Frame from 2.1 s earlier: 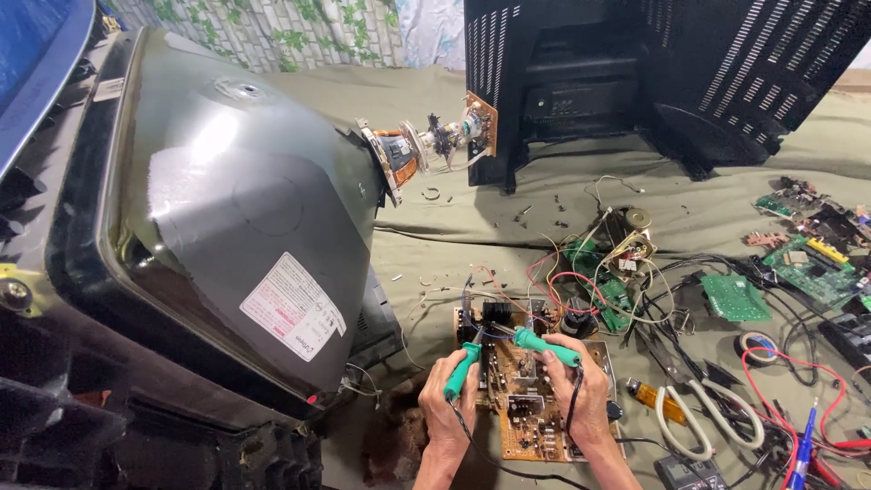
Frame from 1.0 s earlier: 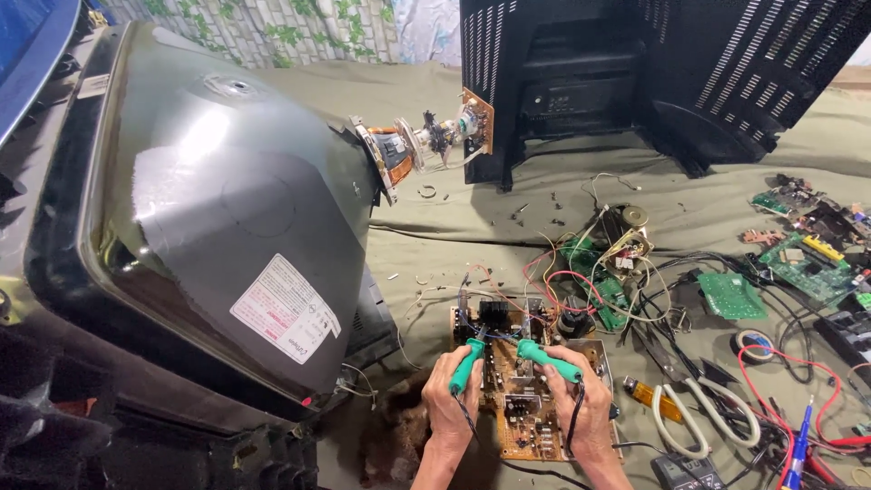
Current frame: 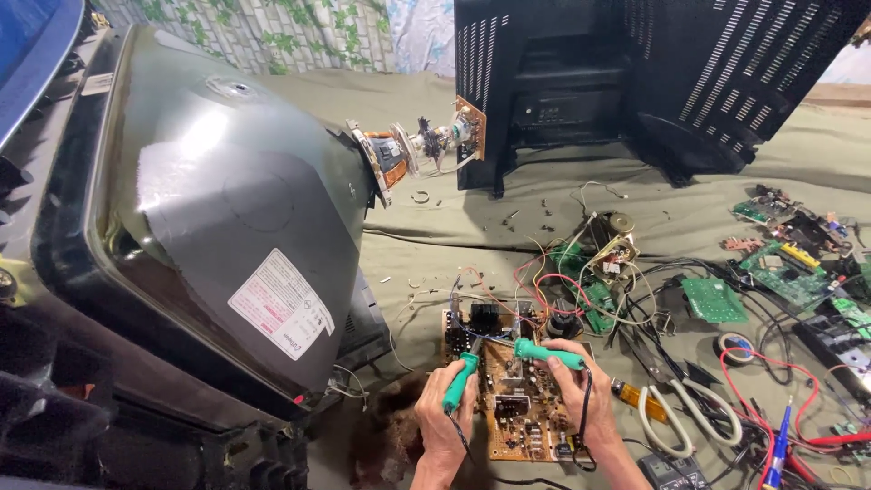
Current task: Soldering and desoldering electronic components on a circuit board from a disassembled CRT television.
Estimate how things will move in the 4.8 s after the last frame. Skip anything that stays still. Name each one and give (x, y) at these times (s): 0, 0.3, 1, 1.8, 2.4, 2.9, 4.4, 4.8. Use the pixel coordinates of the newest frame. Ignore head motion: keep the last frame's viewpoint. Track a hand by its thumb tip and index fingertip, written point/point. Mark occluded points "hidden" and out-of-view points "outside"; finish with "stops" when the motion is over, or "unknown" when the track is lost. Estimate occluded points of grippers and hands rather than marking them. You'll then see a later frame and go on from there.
right hand: (552, 361)/(546, 345) (558, 362)/(550, 345) (571, 364)/(563, 346) (562, 364)/(553, 347) (550, 367)/(546, 345) (543, 358)/(539, 340) (541, 357)/(540, 336) (547, 369)/(548, 347)

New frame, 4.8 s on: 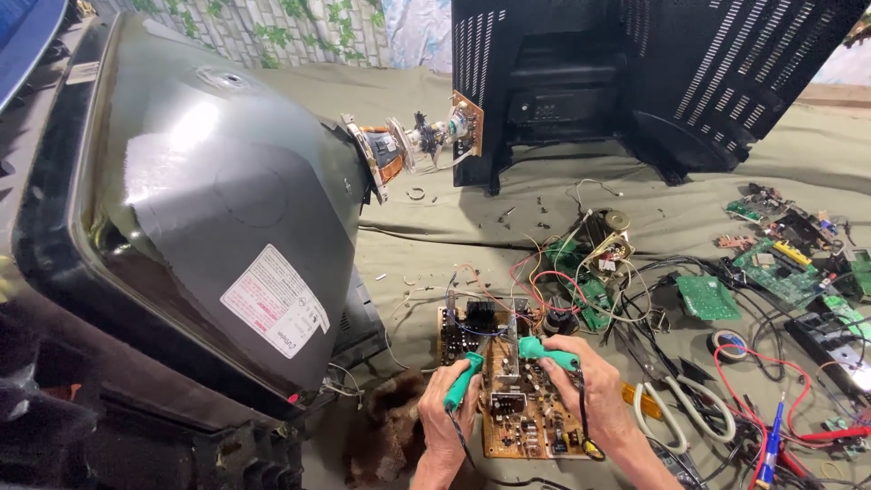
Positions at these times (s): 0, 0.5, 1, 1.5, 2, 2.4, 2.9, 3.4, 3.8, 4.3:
green-handled soldering iron: (468, 372) (469, 372) (470, 371) (470, 374) (470, 377) (470, 378) (473, 377) (471, 375) (449, 376) (446, 385)
left hand: (477, 377)/(468, 361) (478, 378)/(470, 360) (479, 377)/(470, 360) (479, 380)/(470, 363) (478, 382)/(470, 365) (477, 383)/(471, 367) (481, 385)/(472, 367) (480, 382)/(471, 365) (460, 380)/(454, 365) (452, 390)/(448, 377)
right hand: (545, 365)/(546, 343) (542, 366)/(542, 345) (539, 365)/(538, 345) (541, 367)/(541, 348) (542, 368)/(542, 348) (543, 367)/(542, 348) (541, 368)/(542, 348) (543, 367)/(543, 346) (555, 362)/(551, 344) (570, 346)/(560, 338)

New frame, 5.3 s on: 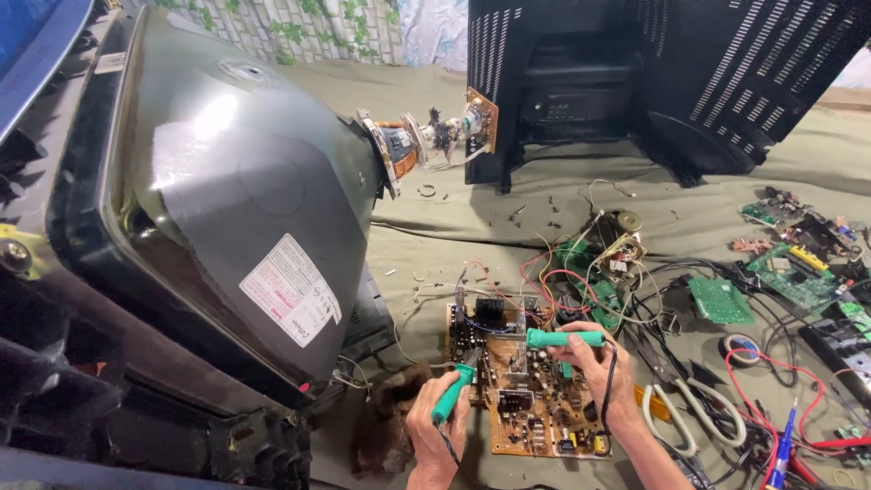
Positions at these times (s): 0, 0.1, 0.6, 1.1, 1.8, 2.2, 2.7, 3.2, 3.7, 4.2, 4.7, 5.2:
green-handled soldering iron: (457, 382) (457, 383) (448, 373) (449, 366) (448, 366) (446, 372) (446, 370) (445, 369) (443, 372) (442, 374) (432, 374) (426, 373)
green-handled soldering iron: (548, 339) (547, 338) (539, 333) (534, 332) (532, 336) (540, 347) (530, 358) (527, 365) (527, 366) (526, 368) (527, 355) (518, 359)
left hand: (466, 387)/(459, 373) (463, 388)/(457, 375) (456, 377)/(450, 364) (456, 371)/(451, 358) (457, 369)/(451, 357) (455, 375)/(449, 362) (456, 373)/(450, 360) (454, 373)/(449, 362) (453, 376)/(448, 364) (452, 376)/(447, 364) (439, 375)/(437, 365) (433, 375)/(431, 364)
right hand: (571, 339)/(564, 332) (568, 338)/(562, 331) (558, 333)/(550, 325) (552, 333)/(546, 323) (550, 337)/(544, 327) (560, 352)/(553, 339) (547, 369)/(540, 352) (539, 377)/(534, 357) (539, 379)/(534, 358) (539, 379)/(534, 359) (543, 365)/(536, 348) (532, 370)/(527, 353)

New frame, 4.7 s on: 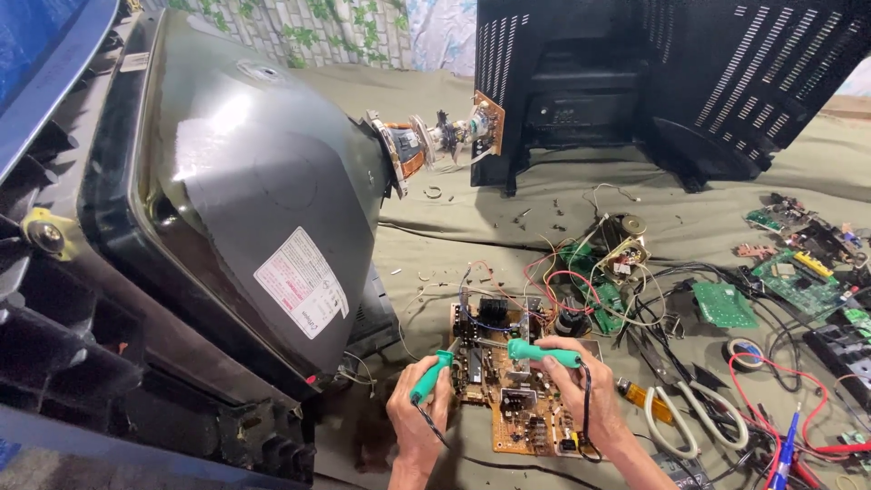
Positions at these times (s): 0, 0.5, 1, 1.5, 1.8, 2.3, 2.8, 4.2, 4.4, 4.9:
green-handled soldering iron: (529, 351) (520, 355) (518, 357) (516, 361) stops
right hand: (545, 361)/(539, 345) (535, 365)/(529, 349) (532, 367)/(525, 353) (528, 373)/(523, 355) (527, 373)/(521, 356) (528, 371)/(520, 355) (523, 373)/(518, 354) (526, 374)/(521, 355) (526, 373)/(520, 355) (519, 380)/(517, 357)

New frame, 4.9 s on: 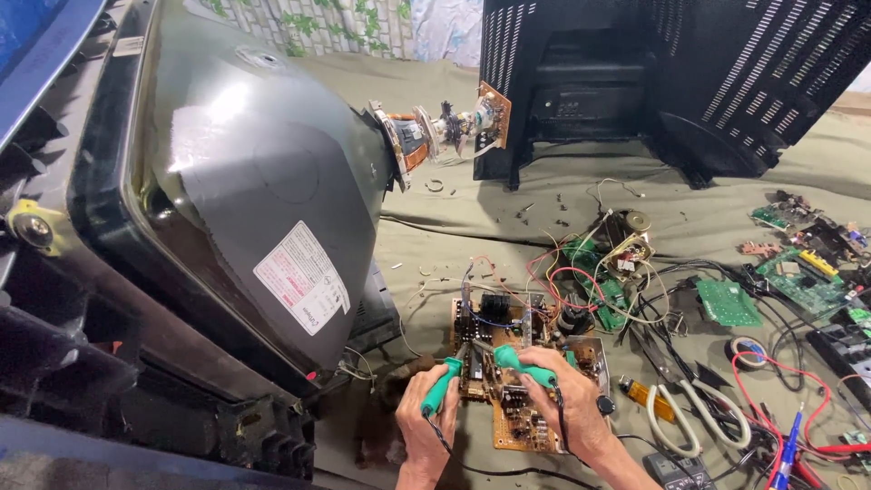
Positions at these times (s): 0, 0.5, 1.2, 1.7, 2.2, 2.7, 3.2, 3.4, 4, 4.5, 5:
green-handled soldering iron: (445, 377) (444, 377) (435, 375) (434, 375) (431, 375) (431, 374) (434, 373) (433, 373) (432, 372) (432, 367) (434, 362)
left hand: (455, 381)/(449, 367) (454, 381)/(448, 367) (442, 376)/(439, 367) (440, 377)/(438, 368) (437, 377)/(436, 368) (436, 376)/(435, 366) (438, 375)/(437, 366) (438, 376)/(437, 367) (437, 375)/(436, 365) (437, 367)/(436, 357) (438, 363)/(437, 354)

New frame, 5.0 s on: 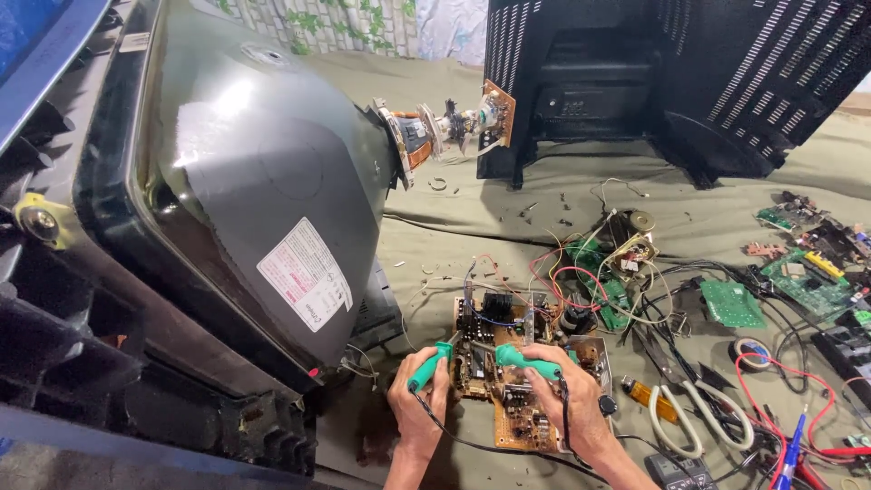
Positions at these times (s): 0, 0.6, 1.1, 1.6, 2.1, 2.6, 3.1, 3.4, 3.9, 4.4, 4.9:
left hand: (440, 360)/(438, 351) (444, 357)/(443, 348) (439, 361)/(440, 352) (438, 365)/(437, 355) (440, 366)/(437, 358) (440, 366)/(439, 357) (446, 369)/(446, 362) (448, 369)/(447, 360) (449, 373)/(448, 364) (453, 373)/(449, 362) (439, 370)/(439, 364)
right hand: (527, 372)/(525, 352) (529, 370)/(524, 351) (533, 373)/(527, 353) (534, 373)/(528, 353) (525, 371)/(520, 352) (523, 373)/(518, 353) (535, 373)/(531, 353) (533, 371)/(530, 351) (532, 373)/(529, 353) (535, 375)/(530, 356) (549, 364)/(544, 349)

